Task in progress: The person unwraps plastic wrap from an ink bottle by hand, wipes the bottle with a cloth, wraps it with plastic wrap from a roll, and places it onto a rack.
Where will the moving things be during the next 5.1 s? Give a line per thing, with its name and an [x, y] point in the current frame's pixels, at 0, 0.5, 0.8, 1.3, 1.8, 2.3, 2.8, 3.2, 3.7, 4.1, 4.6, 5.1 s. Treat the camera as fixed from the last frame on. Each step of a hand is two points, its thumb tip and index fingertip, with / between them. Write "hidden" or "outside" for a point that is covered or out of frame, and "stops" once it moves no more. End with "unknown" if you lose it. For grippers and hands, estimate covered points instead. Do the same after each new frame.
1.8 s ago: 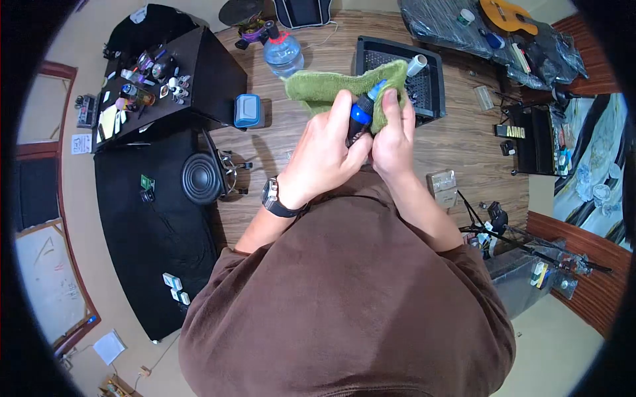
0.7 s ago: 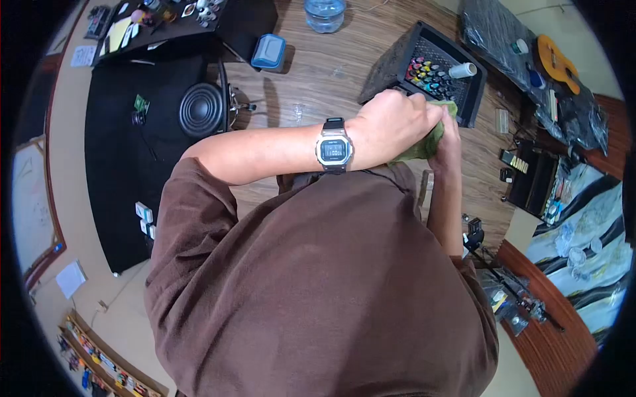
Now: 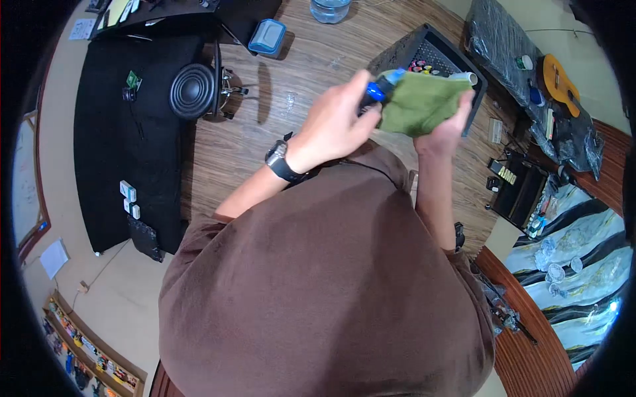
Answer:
blue ink bottle: [375, 93] [374, 79] [439, 152] [452, 147] [437, 136] [487, 157] [462, 111] [444, 102] [424, 110] [375, 125] [205, 191] [196, 257]
green cloth: [422, 103] [420, 105] [426, 103] [448, 125] [480, 145] [512, 152] [402, 113] [463, 103] [430, 108] [391, 120] [267, 142] [241, 87]
left hand: [377, 115]/[366, 98] [414, 107]/[398, 91] [431, 147]/[438, 134] [475, 154]/[464, 128] [459, 149]/[447, 129] [502, 163]/[496, 149] [475, 134]/[458, 121] [461, 112]/[438, 83] [448, 117]/[414, 75] [398, 109]/[367, 77] [176, 194]/[195, 176] [181, 263]/[190, 249]
right hand: [468, 92]/[439, 75] [482, 94]/[452, 73] [465, 100]/[431, 86] [474, 112]/[451, 96] [482, 131]/[475, 110] [511, 130]/[510, 115] [448, 106]/[419, 94] [469, 90]/[435, 67] [424, 102]/[401, 86] [377, 91]/[349, 96] [250, 108]/[227, 120] [236, 48]/[218, 67]

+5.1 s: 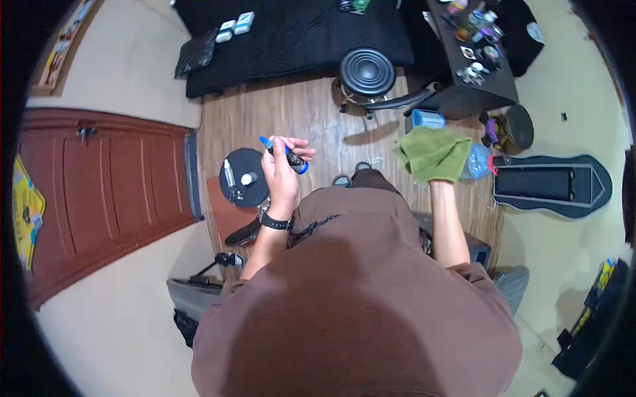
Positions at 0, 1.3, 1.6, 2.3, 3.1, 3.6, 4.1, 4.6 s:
blue ink bottle: [288, 158] [281, 129] [287, 120] [291, 105] [280, 169] [281, 233] [314, 344] [388, 346]
green cloth: [433, 154] [402, 98] [407, 98] [409, 98] [406, 99] [410, 102] stops
left hand: [273, 140]/[292, 147] [260, 121]/[277, 126] [269, 109]/[284, 117] [284, 95]/[294, 104] [279, 156]/[289, 161] [279, 220]/[286, 224] [307, 341]/[311, 333] [392, 351]/[384, 345]
right hand: [460, 141]/[440, 127] [405, 94]/[417, 104] [408, 91]/[415, 98] [417, 101]/[423, 105] [419, 100]/[425, 107] [386, 83]/[395, 74] [267, 236]/[269, 235] [342, 321]/[343, 318]

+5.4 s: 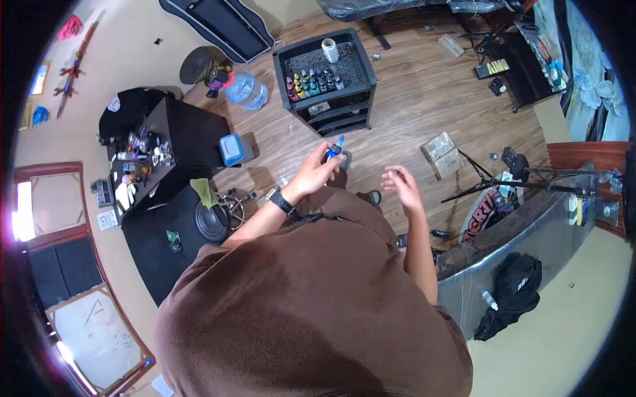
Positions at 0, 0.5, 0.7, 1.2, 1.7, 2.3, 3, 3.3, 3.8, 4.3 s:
blue ink bottle: [333, 152] [326, 111] [296, 85] [251, 76] [277, 64] [269, 61] [244, 52] [253, 10] [282, 15] [273, 26]
roll of plastic wrap: [330, 51] [330, 51] [330, 51] [330, 51] [330, 51] [330, 52] [327, 16] [329, 10] [332, 34] [337, 47]
left hand: [341, 155]/[338, 158] [338, 114]/[334, 117] [310, 85]/[308, 88] [260, 71]/[262, 74] [286, 57]/[287, 62] [279, 54]/[279, 58] [257, 46]/[260, 48] [269, 1]/outside [304, 12]/[307, 9] [290, 21]/[290, 25]
right hand: [390, 174]/[387, 171] [383, 139]/[379, 138] [362, 110]/[360, 111] [320, 52]/[327, 40] [330, 49]/[330, 29] [332, 54]/[330, 39] [326, 13]/[329, 3] outside [321, 7]/[320, 8] [319, 31]/[326, 17]

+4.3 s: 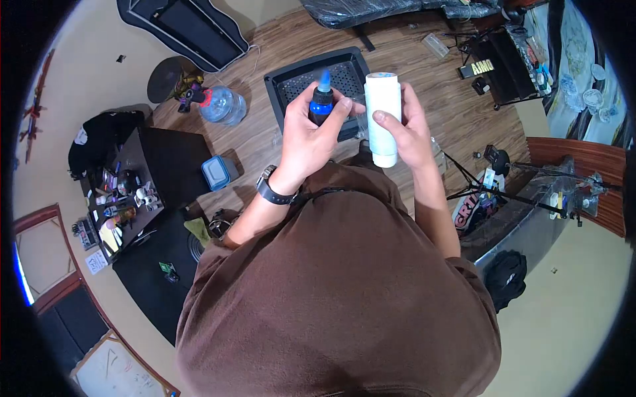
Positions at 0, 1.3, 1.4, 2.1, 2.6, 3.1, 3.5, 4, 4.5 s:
blue ink bottle: [321, 103] [276, 118] [277, 120] [283, 127] [318, 127] [341, 135] [417, 152] [469, 219] [473, 257]
roll of plastic wrap: [384, 119] [367, 127] [367, 129] [367, 151] [373, 153] [368, 151] [434, 186] [468, 257] [470, 288]
left hand: [348, 101]/[345, 104] [295, 114]/[297, 114] [296, 116]/[299, 117] [303, 126]/[304, 125] [292, 104]/[331, 106] [310, 105]/[354, 111] [404, 120]/[436, 146] [472, 212]/[480, 219] [478, 253]/[484, 249]
right hand: [377, 112]/[379, 82] [353, 113]/[348, 98] [356, 120]/[348, 101] [355, 149]/[341, 114] [376, 146]/[344, 114] [360, 135]/[344, 114] [444, 172]/[432, 147] [486, 255]/[481, 225] [487, 289]/[486, 261]

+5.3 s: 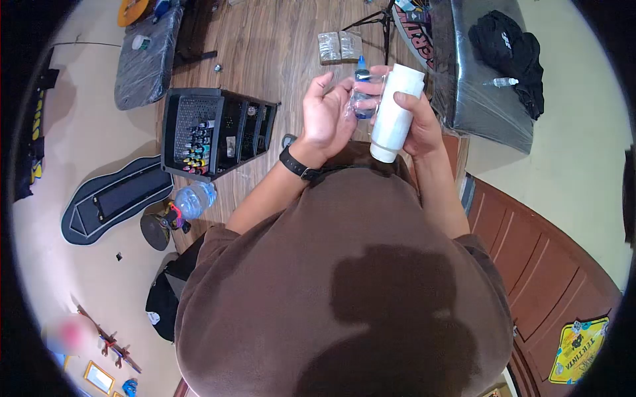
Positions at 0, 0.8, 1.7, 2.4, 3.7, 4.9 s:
blue ink bottle: [363, 91] [366, 93] [367, 91] [368, 87] [379, 92] [385, 88]
roll of plastic wrap: [396, 113] [409, 113] [411, 117] [408, 110] [406, 110] [419, 110]
left hand: [326, 72]/[370, 77] [350, 85]/[374, 75] [355, 81]/[358, 83] [356, 75]/[359, 76] [362, 80]/[361, 73] [391, 95]/[389, 74]
right hand: [397, 93]/[374, 70] [405, 90]/[388, 77] [409, 95]/[391, 77] [397, 89]/[393, 85] [394, 88]/[391, 83] [409, 89]/[408, 80]

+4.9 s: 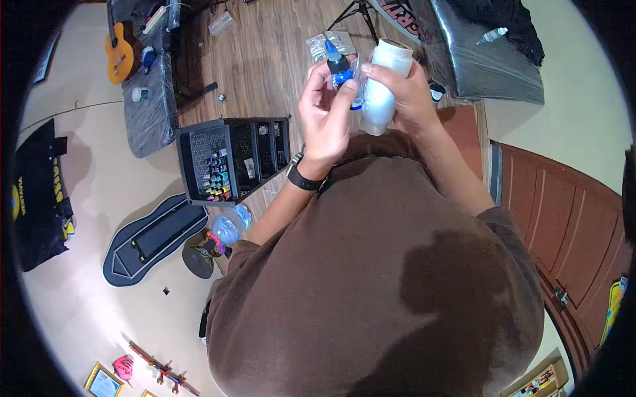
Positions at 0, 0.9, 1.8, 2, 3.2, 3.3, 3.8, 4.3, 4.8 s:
blue ink bottle: [343, 76] [319, 79] [308, 89] [332, 75] [238, 134] [233, 138] [216, 148] [211, 152] [208, 161]
roll of plastic wrap: [385, 86] [395, 87] [392, 92] [357, 100] [267, 158] [259, 163] [254, 158] [245, 154] [236, 147]
left hand: [351, 81]/[343, 61] [335, 93]/[330, 63] [306, 82]/[324, 73] [309, 87]/[334, 81] [221, 130]/[244, 115] [216, 133]/[239, 122] [202, 146]/[217, 130] [197, 147]/[213, 135] [197, 155]/[203, 145]
right hand: [365, 69]/[365, 60] [379, 68]/[369, 56] [376, 74]/[366, 61] [339, 84]/[328, 73] [250, 141]/[259, 132] [242, 146]/[252, 137] [237, 136]/[250, 134] [232, 134]/[239, 135] [221, 137]/[226, 133]

